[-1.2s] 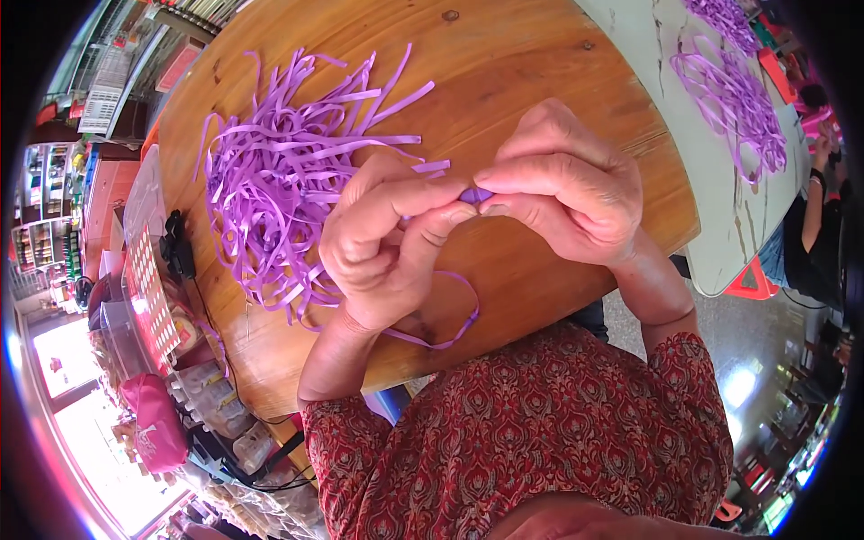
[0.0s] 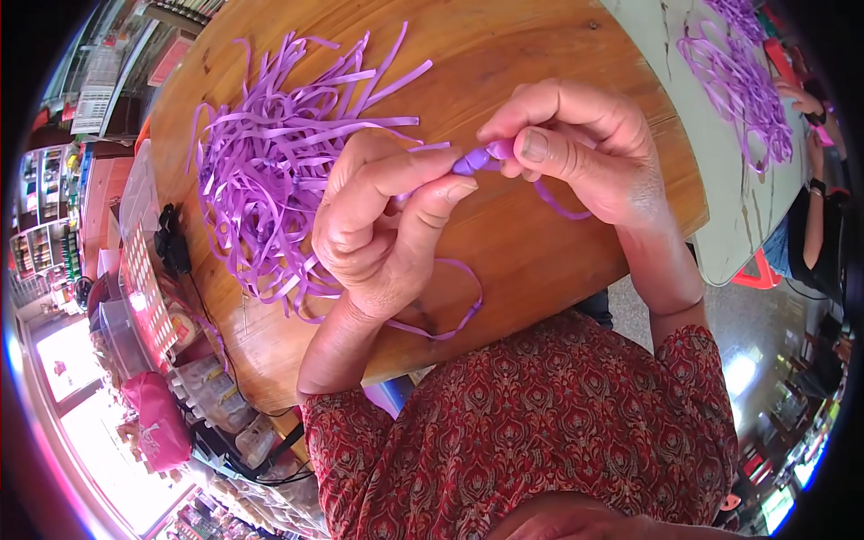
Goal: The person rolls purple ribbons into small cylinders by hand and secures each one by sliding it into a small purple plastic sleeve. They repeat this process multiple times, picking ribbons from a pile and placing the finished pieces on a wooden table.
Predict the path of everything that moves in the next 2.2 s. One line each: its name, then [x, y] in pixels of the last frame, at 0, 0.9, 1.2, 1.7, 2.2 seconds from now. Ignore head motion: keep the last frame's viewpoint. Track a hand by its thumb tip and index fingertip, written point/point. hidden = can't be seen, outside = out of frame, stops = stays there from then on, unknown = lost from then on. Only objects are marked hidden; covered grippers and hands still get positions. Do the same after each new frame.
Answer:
left hand: [469, 183]/[448, 156] [486, 179]/[485, 148] [477, 175]/[479, 152] [475, 174]/[474, 151] [481, 180]/[476, 160]
right hand: [522, 143]/[490, 128] [505, 177]/[496, 134] [502, 169]/[493, 129] [497, 176]/[485, 134] [506, 176]/[499, 137]

